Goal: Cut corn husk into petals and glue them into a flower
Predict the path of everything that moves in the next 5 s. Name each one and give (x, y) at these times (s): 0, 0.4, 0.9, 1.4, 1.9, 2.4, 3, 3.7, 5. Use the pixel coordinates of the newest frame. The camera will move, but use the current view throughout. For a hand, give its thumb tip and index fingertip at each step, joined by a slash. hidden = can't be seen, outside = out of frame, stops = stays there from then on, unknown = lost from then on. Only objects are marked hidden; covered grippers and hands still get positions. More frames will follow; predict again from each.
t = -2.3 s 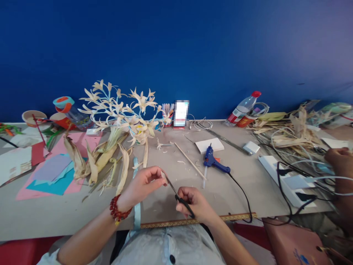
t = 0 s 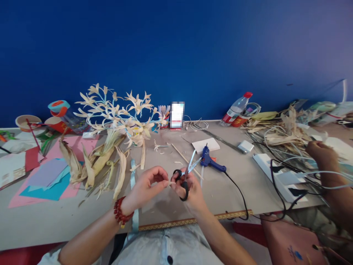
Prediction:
black-handled scissors: (185, 177) (183, 178) (174, 195) (173, 195) (174, 195) (174, 195) (175, 196) (175, 195) (173, 186)
small corn husk petal: (170, 183) (167, 181) (160, 176) (160, 176) (160, 175) (160, 175) (160, 178) stops
left hand: (169, 181)/(168, 182) (168, 181)/(165, 182) (161, 176)/(158, 177) (161, 176)/(160, 177) (161, 177)/(159, 178) (162, 178)/(160, 178) (164, 181)/(163, 180) (162, 181)/(162, 180) (162, 178)/(160, 179)
right hand: (170, 185)/(177, 177) (168, 185)/(176, 176) (173, 207)/(177, 201) (170, 208)/(177, 202) (171, 208)/(179, 203) (170, 208)/(180, 203) (171, 208)/(181, 202) (168, 208)/(183, 202) (179, 194)/(181, 186)

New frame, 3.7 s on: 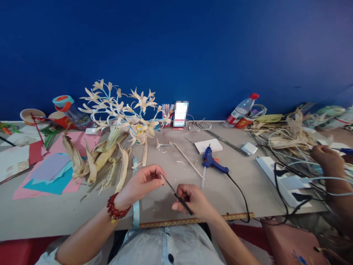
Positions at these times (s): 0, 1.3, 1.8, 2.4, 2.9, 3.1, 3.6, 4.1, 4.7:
black-handled scissors: (177, 195) (175, 186) (175, 186) (177, 187) (178, 189) stops
small corn husk petal: (163, 177) (165, 177) (163, 177) (166, 178) (169, 178) (173, 178) (169, 181) (173, 181) (168, 179)
left hand: (165, 180)/(164, 179) (165, 177)/(163, 178) (163, 176)/(162, 178) (166, 177)/(165, 179) (170, 181)/(170, 173) (168, 178)/(170, 183) (164, 179)/(165, 182) (170, 180)/(174, 184) (166, 175)/(168, 180)
right hand: (170, 207)/(185, 202) (180, 193)/(182, 186) (180, 194)/(182, 187) (177, 186)/(174, 180) (177, 180)/(173, 181) (173, 179)/(172, 179) (177, 180)/(176, 185) (177, 180)/(177, 185) (185, 178)/(184, 182)

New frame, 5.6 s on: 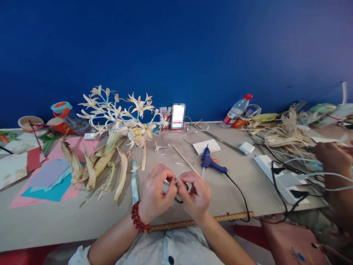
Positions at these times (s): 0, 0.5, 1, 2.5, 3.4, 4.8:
small corn husk petal: (176, 181) (176, 181) (175, 181) (167, 183) (171, 184) (170, 182)
left hand: (172, 179)/(175, 184) (172, 179)/(175, 183) (169, 180)/(173, 184) (165, 183)/(167, 189) stops
right hand: (179, 180)/(179, 184) (178, 180)/(178, 184) (180, 180)/(179, 184) (186, 175)/(183, 179) (176, 180)/(175, 184) (175, 182)/(174, 181)

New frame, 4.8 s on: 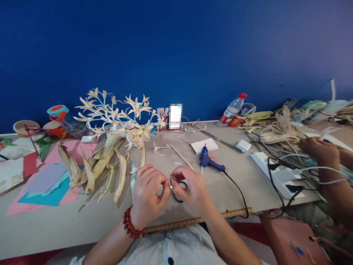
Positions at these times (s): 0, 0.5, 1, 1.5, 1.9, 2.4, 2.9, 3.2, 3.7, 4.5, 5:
small corn husk petal: (169, 181) (169, 181) (169, 181) (168, 180) (168, 181) (171, 186) (174, 174) (170, 144) stops
left hand: (165, 181)/(168, 187) (164, 181)/(167, 187) (164, 179)/(166, 185) (162, 177)/(169, 178) (159, 173)/(165, 170) (167, 180)/(165, 184) (163, 174)/(161, 179) (164, 173)/(163, 177) (162, 172)/(161, 175) (132, 173)/(136, 169) (140, 173)/(139, 173)
right hand: (174, 181)/(173, 181) (175, 181)/(174, 179) (176, 179)/(175, 178) (180, 174)/(175, 179) (174, 186)/(176, 186) (178, 179)/(180, 181) (175, 172)/(177, 174) (171, 143)/(171, 144) (170, 139)/(170, 139) (184, 179)/(183, 184) (172, 185)/(170, 184)

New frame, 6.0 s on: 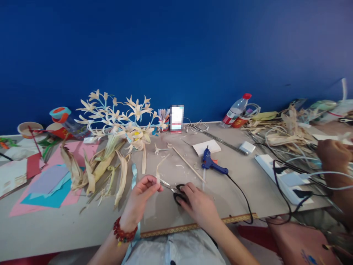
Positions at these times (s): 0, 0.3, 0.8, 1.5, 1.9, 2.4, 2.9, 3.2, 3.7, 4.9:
black-handled scissors: (176, 191) (177, 192) (174, 204) (170, 203) (170, 202) (169, 199) (167, 202) stops
thin corn husk strip: (158, 169) (160, 171) (156, 172) (160, 175) (159, 176) (155, 184) (154, 181) stops
left hand: (160, 184)/(158, 185) (157, 181)/(158, 186) (154, 182)/(156, 185) (159, 185)/(159, 190) (158, 186)/(158, 192) (154, 187)/(153, 194) (155, 186)/(153, 187) (157, 185)/(156, 191) (158, 186)/(157, 191) (156, 187)/(154, 193)
right hand: (182, 198)/(180, 192) (184, 195)/(182, 193) (174, 216)/(177, 212) (171, 210)/(174, 209) (170, 209)/(174, 210) (166, 206)/(176, 209) (165, 209)/(171, 210) (165, 211)/(172, 210) stops

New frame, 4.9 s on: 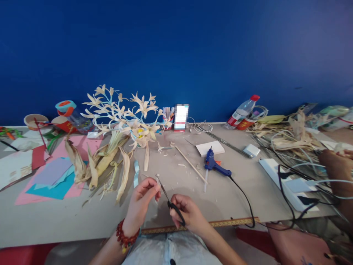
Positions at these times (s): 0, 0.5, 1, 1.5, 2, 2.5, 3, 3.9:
left hand: (158, 185)/(157, 190) (157, 186)/(155, 192) (160, 182)/(157, 185) (162, 179)/(160, 184) (163, 178)/(161, 185) (162, 178)/(161, 184) (160, 178)/(160, 185) (161, 180)/(160, 187)

